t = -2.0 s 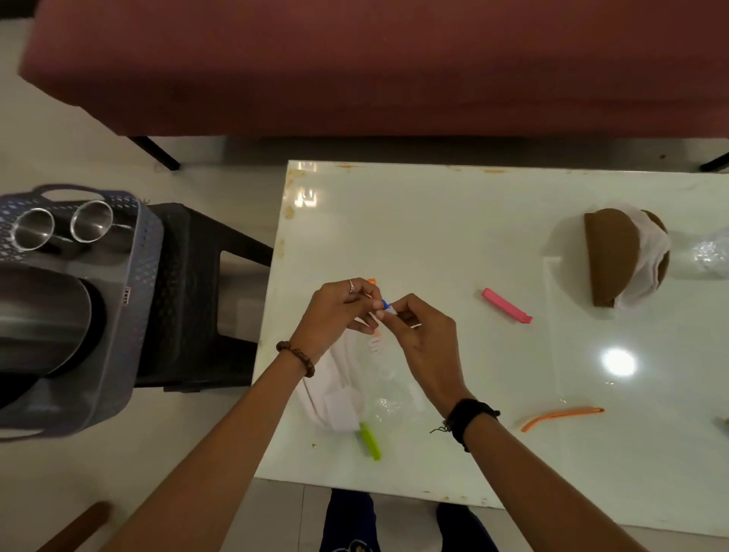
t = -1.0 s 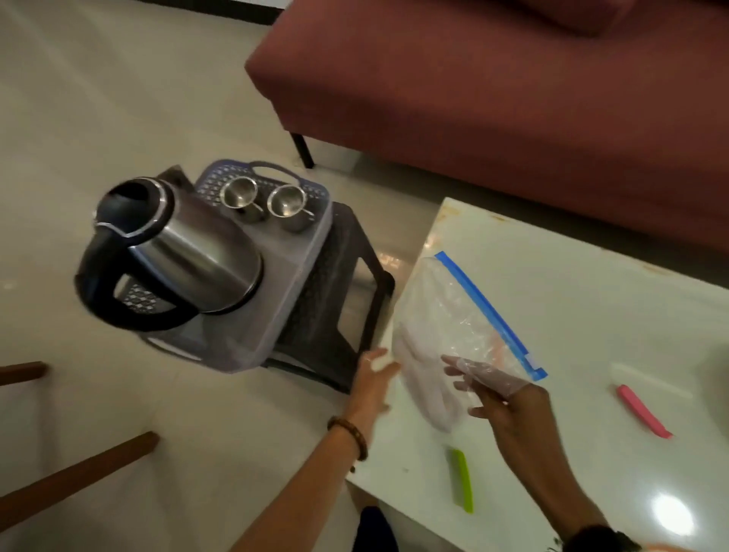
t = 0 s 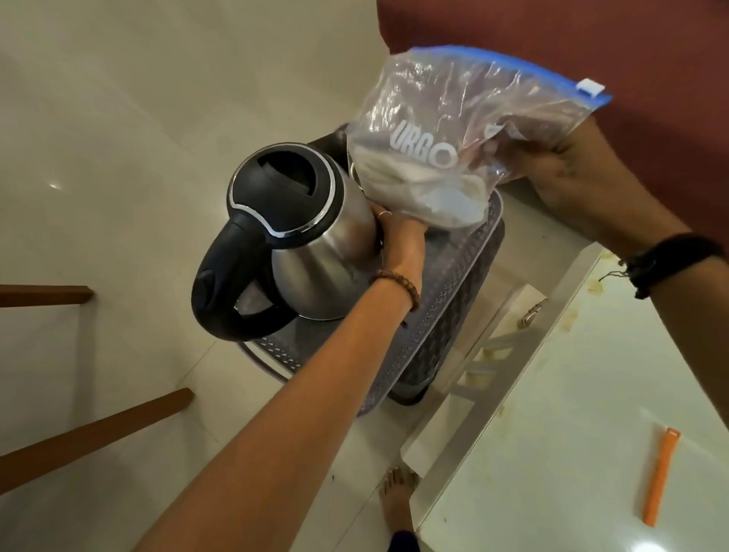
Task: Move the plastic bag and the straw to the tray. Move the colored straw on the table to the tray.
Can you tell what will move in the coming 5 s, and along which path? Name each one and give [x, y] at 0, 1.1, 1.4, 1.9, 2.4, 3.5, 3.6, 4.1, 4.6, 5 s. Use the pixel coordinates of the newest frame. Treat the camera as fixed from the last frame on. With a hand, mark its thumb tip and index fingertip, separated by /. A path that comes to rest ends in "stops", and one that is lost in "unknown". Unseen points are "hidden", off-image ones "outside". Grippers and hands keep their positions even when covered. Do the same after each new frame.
clear zip bag with white contents: [456, 137] [383, 174] [370, 189] stops
lime green sealing clip: outside outside outside outside outside [369, 301] [366, 315] stops
pink sealing clip: outside outside outside outside outside [402, 331] [373, 315] stops
straight orange sealing clip: [661, 477] [661, 477] [661, 477] [661, 477] [661, 477] [661, 477] [661, 477] [661, 477] [679, 488] [616, 436]
curved orange sealing clip: outside outside outside outside outside outside outside outside outside [680, 516]
left hand: [424, 225]/[397, 216] [402, 230]/[351, 202] [456, 293]/[465, 276] outside outside [419, 337]/[427, 328] [483, 368]/[493, 366] [708, 531]/[698, 490] [667, 539]/[678, 503] [615, 489]/[626, 439]
right hand: [482, 142]/[461, 148] [397, 215]/[398, 210] [470, 260]/[469, 251] outside outside [445, 310]/[442, 301] [506, 338]/[502, 332] outside outside [678, 534]/[678, 534]

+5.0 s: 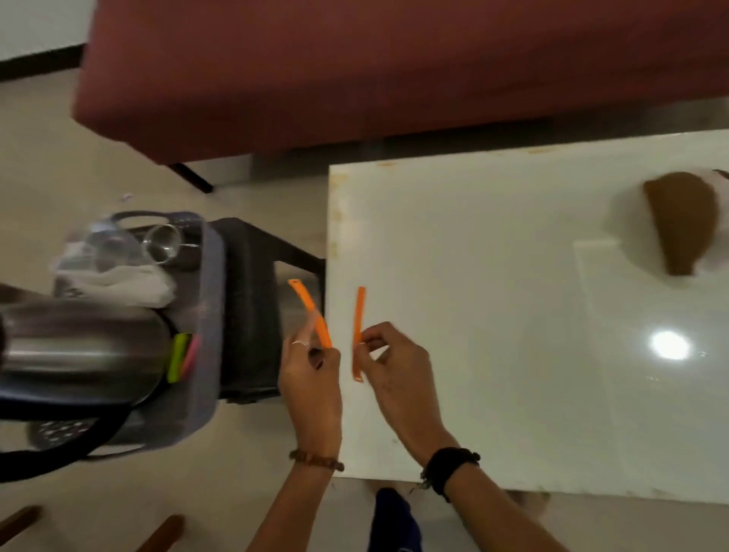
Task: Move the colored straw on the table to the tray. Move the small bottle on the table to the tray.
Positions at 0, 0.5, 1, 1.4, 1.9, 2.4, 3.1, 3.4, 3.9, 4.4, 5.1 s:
straight orange sealing clip: [312, 313] [148, 343] [141, 347] stops
curved orange sealing clip: [358, 332] [147, 391] [153, 374] stops
small white labeled vial: outside outside outside outside outside outside [244, 339] [127, 389] hidden hidden hidden
small white labeled vial: outside outside outside outside outside outside [288, 339] [142, 367] hidden hidden hidden
left hand: [329, 346]/[316, 311] [137, 375]/[135, 349] [322, 320]/[325, 313] outside outside outside [252, 341]/[234, 325] [124, 396]/[119, 380] [149, 376]/[155, 368] [598, 289]/[611, 286] outside
right hand: [356, 344]/[356, 344] [131, 355]/[142, 347] [336, 306]/[339, 303] outside outside outside [268, 347]/[281, 323] [114, 370]/[122, 322] [135, 357]/[146, 353] [602, 269]/[602, 267] outside

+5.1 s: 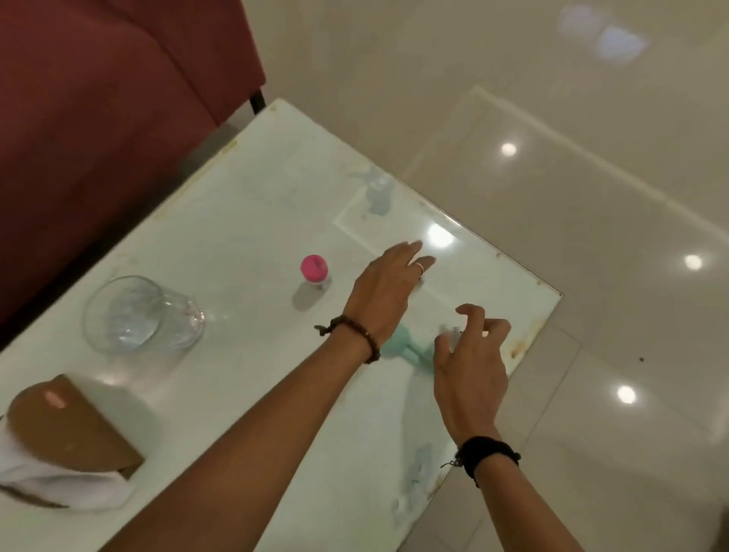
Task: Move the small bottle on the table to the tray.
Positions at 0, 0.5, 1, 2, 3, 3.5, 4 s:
small white labeled vial: hidden [373, 298] outside hidden hidden hidden hidden
small white labeled vial: [454, 337] [395, 334] outside hidden hidden hidden hidden
small bottle with pink cap: [316, 272] [316, 272] hidden hidden hidden [255, 411] outside
mint green plastic scoop: [407, 345] [407, 345] [407, 345] [407, 345] [407, 345] [308, 412] outside
left hand: [397, 276]/[427, 248] [371, 304]/[373, 285] outside outside [335, 276]/[344, 243] [236, 444]/[203, 427] unknown
right hand: [450, 331]/[459, 312] [386, 336]/[382, 327] outside outside [395, 355]/[409, 316] [266, 446]/[295, 415] outside

